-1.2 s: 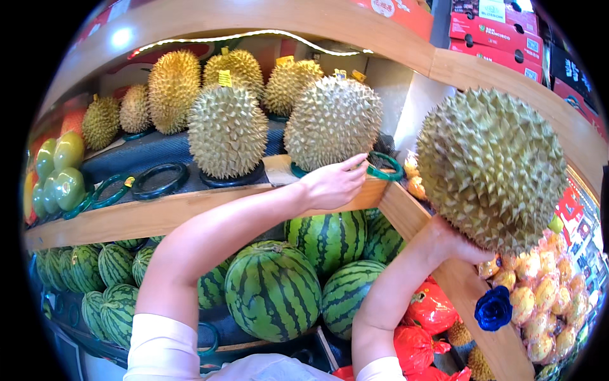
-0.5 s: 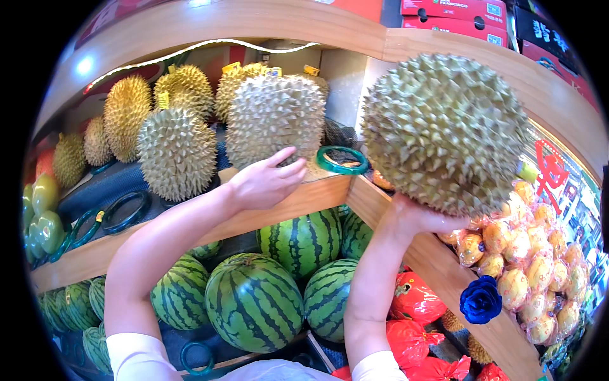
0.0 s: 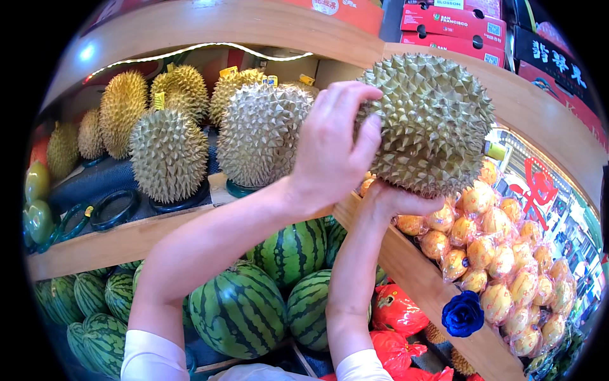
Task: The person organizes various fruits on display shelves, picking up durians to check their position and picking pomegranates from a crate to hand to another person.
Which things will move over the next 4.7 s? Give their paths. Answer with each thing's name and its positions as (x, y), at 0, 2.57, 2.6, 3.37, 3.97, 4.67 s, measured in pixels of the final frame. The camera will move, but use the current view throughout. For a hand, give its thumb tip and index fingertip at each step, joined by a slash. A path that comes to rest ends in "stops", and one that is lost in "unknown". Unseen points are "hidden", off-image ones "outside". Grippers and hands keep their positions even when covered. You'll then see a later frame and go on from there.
green durian with yellow stem tag: (424, 126) (534, 197) (535, 198) (403, 116) (376, 126) (349, 133)
left hand: (369, 122)/(374, 98) (456, 137)/(448, 131) (454, 128)/(448, 128) (395, 56)/(391, 59) (360, 79)/(353, 85) (357, 72)/(350, 77)

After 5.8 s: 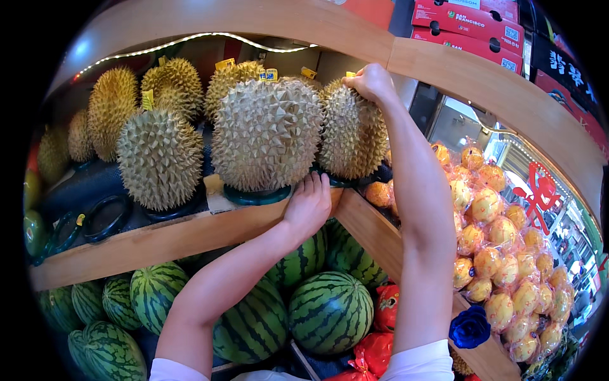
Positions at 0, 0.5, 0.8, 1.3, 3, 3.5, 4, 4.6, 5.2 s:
green plastic ring stand: (344, 178) (344, 179) (344, 178) (344, 179) hidden hidden hidden (329, 183) (329, 183)
left hand: (319, 198)/(319, 174) (316, 199)/(319, 176) (316, 199)/(320, 176) (316, 200)/(323, 177) (331, 254)/(326, 242) (313, 268)/(308, 260) (293, 287)/(285, 283) (246, 218)/(243, 204) (246, 207)/(239, 206)
right hand: (342, 84)/(357, 83) (352, 79)/(366, 81) stops

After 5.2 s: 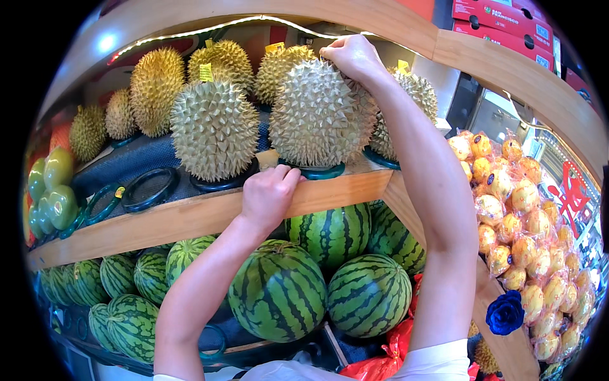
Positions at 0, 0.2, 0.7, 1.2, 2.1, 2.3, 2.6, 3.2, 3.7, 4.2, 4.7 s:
left hand: (300, 181)/(293, 180) (300, 182)/(295, 178) (304, 178)/(291, 179) (295, 179)/(292, 170) (300, 179)/(290, 177) (301, 180)/(291, 177) (299, 179)/(290, 178) (298, 180)/(291, 178) (305, 181)/(297, 177) (308, 183)/(299, 182) (290, 281)/(290, 271)
right hand: (328, 53)/(328, 53) (355, 40)/(359, 42) (424, 80)/(423, 83) (358, 81)/(362, 81) (373, 84)/(375, 83) (382, 76)/(383, 75) (414, 86)/(422, 81) (416, 89)/(425, 83) (335, 65)/(342, 63) (355, 67)/(358, 64) (246, 165)/(240, 147)

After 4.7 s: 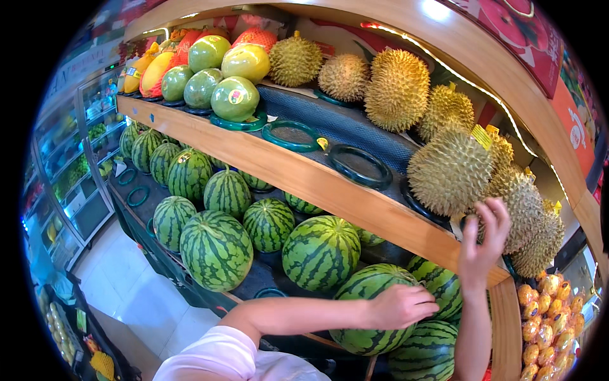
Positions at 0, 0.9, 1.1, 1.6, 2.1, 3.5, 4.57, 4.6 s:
left hand: (428, 314)/(434, 307) (246, 350)/(245, 351) (203, 321)/(200, 323) (232, 342)/(230, 342) outside outside/(352, 380) outside outside
right hand: (474, 223)/(479, 210) (262, 365)/(268, 365) outside outside outside outside outside outside

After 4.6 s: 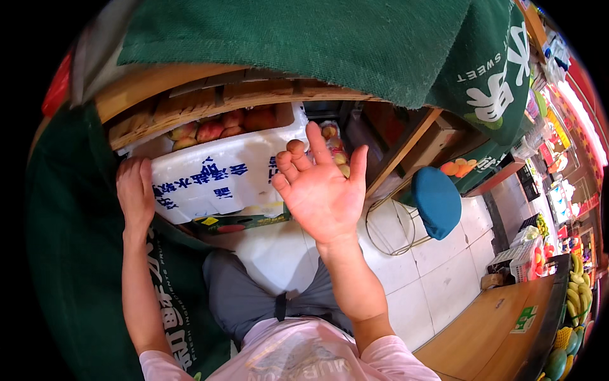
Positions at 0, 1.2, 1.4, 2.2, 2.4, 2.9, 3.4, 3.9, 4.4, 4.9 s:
white foam box of pomegranates: (226, 164) (212, 163) stops
left hand: (145, 163)/(146, 160) (315, 243)/(310, 237) (319, 243)/(313, 238) (329, 242)/(320, 236) (327, 242)/(319, 236) (312, 243)/(305, 238) (317, 244)/(312, 234) (315, 247)/(312, 242) (320, 250)/(317, 245) (324, 256)/(306, 255)
right hand: (366, 146)/(314, 122) (348, 167)/(289, 150) (350, 171)/(295, 152) (362, 175)/(307, 157) (358, 176)/(302, 159) (369, 175)/(277, 140) (380, 174)/(269, 137) (378, 181)/(269, 142) unknown

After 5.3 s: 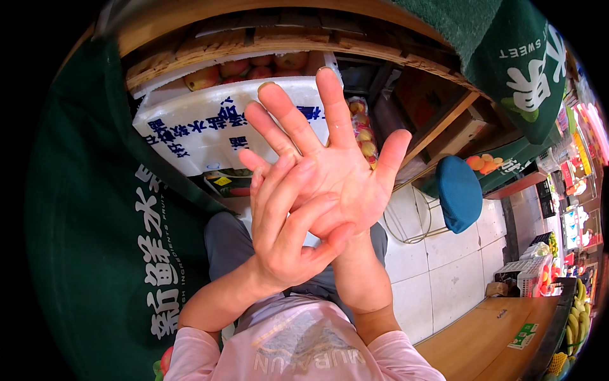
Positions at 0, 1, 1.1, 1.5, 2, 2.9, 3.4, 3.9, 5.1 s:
white foam box of pomegranates: (231, 114) (231, 114) (231, 114) (231, 114) (231, 114) (231, 114) (231, 114) (243, 110) (238, 146)
left hand: (342, 221)/(327, 198) (332, 222)/(304, 211) (333, 222)/(305, 207) (331, 220)/(307, 205) (331, 218)/(310, 203) (311, 180)/(306, 174) (322, 173)/(316, 168) (223, 117)/(211, 91) (176, 221)/(155, 200)

